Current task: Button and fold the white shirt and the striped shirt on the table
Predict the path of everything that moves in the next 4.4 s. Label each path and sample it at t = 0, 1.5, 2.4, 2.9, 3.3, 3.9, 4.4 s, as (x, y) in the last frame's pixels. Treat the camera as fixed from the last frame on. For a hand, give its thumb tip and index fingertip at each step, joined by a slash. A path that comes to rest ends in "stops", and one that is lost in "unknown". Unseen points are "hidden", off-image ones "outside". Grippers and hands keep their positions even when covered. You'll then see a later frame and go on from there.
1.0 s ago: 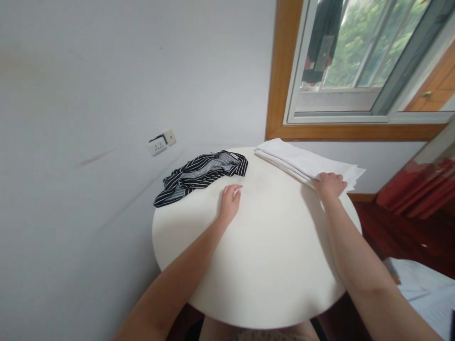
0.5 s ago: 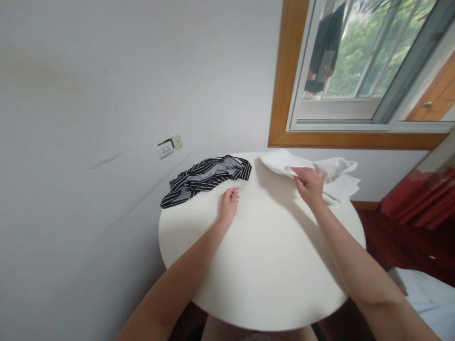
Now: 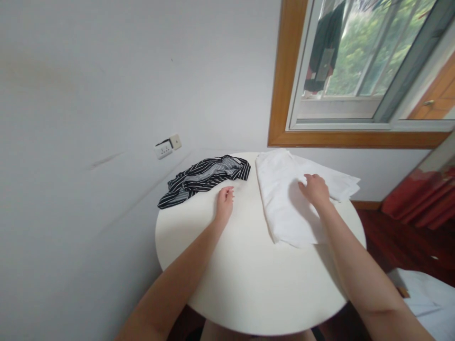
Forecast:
white short-sleeved shirt: (293, 197) (274, 238) (251, 259) (254, 258) (257, 261) (259, 260) (268, 253)
left hand: (231, 191)/(233, 189) (250, 199)/(244, 182) (171, 172)/(184, 185) (199, 173)/(208, 184) (221, 188)/(223, 201) (233, 208)/(228, 222) (239, 217)/(234, 227)
right hand: (297, 183)/(302, 178) (278, 321)/(255, 340) (267, 252)/(259, 232) (268, 248)/(260, 236) (267, 253)/(258, 240) (277, 214)/(276, 214) (351, 157)/(353, 146)

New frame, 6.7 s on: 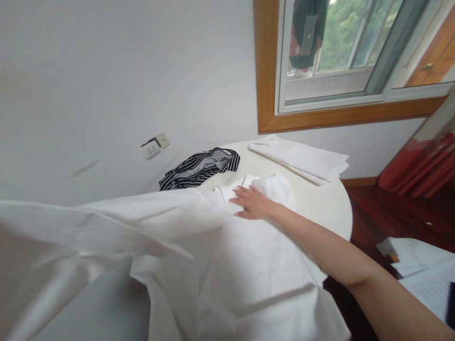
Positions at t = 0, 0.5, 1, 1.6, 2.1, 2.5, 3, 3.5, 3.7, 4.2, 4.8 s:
white short-sleeved shirt: (238, 258) (242, 254) (245, 246) (243, 250) stops
right hand: (237, 214)/(232, 200) (243, 200)/(241, 191) (243, 193)/(237, 190) (242, 186)/(246, 189) (242, 189)/(245, 191) (241, 191)/(244, 192) (245, 184)/(250, 187) (255, 173)/(258, 177) stops

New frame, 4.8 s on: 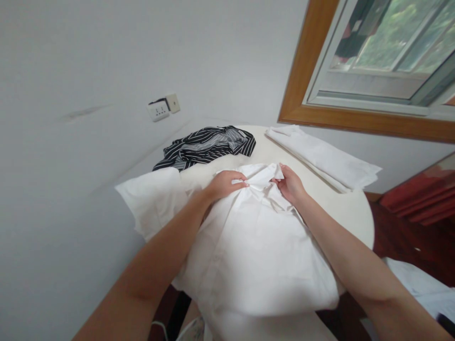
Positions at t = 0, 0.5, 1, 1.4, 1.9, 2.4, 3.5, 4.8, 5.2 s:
white short-sleeved shirt: (250, 243) (251, 243) (250, 243) (250, 243) (250, 243) (246, 233) (245, 235) (249, 231) (249, 235)
left hand: (247, 185)/(247, 183) (246, 181)/(248, 181) (249, 182)/(250, 179) (248, 181)/(246, 182) (246, 177)/(245, 177) (251, 165)/(248, 156) (237, 169)/(242, 167) (253, 191)/(255, 187) (254, 190)/(254, 187)
right hand: (278, 164)/(281, 171) (278, 167)/(281, 172) (279, 167)/(282, 170) (279, 167)/(283, 171) (286, 161)/(288, 168) (274, 146)/(278, 152) (244, 194)/(246, 192) (258, 176)/(259, 186) (258, 178)/(262, 189)

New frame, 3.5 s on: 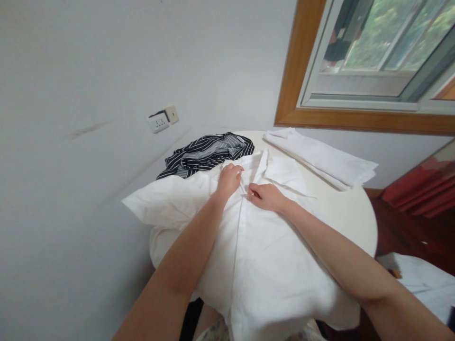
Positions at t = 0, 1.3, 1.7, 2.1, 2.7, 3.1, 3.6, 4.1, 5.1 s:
left hand: (239, 174)/(243, 171) (256, 195)/(258, 191) (257, 194)/(257, 190) (256, 190)/(253, 190) (255, 188)/(254, 187) (255, 191)/(252, 191) (252, 184)/(249, 185) (241, 183)/(246, 177) (246, 194)/(247, 193)
right hand: (247, 198)/(249, 196) (260, 180)/(261, 189) (260, 182)/(264, 192) (259, 183)/(264, 193) (258, 182)/(254, 191) (255, 187)/(258, 197) (258, 184)/(265, 196) (264, 174)/(270, 187) (265, 161)/(270, 173)

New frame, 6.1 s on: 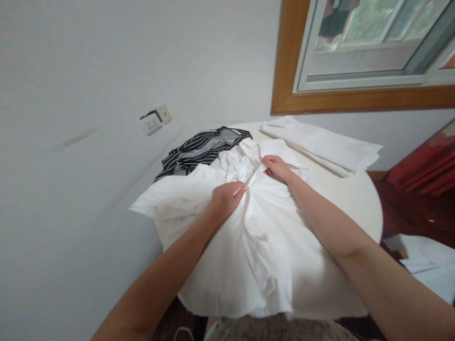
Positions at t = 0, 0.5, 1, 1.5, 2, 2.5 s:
white short-sleeved shirt: (255, 227) (255, 227) (256, 228) (254, 228) (264, 221) (263, 221)
left hand: (245, 188)/(245, 189) (244, 190)/(246, 191) (239, 182)/(236, 191) (234, 172)/(229, 186) (272, 177)/(277, 177) (271, 181)/(274, 179)
right hand: (259, 158)/(268, 168) (259, 158)/(267, 168) (257, 163)/(260, 164) (255, 202)/(266, 208) (277, 166)/(276, 174) (278, 167)/(274, 175)

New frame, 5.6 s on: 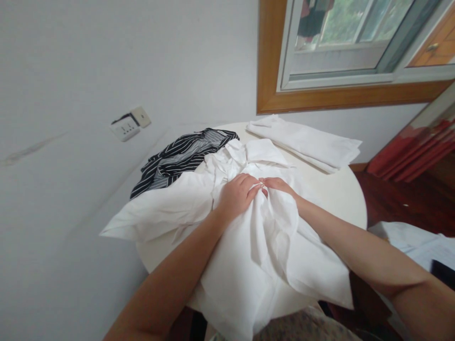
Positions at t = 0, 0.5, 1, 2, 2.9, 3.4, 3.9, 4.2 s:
left hand: (259, 186)/(257, 187) (259, 187)/(259, 188) (258, 182)/(257, 187) (257, 184)/(257, 181) (259, 188)/(259, 184) (254, 181)/(252, 194) (223, 169)/(212, 167) (235, 173)/(221, 177)

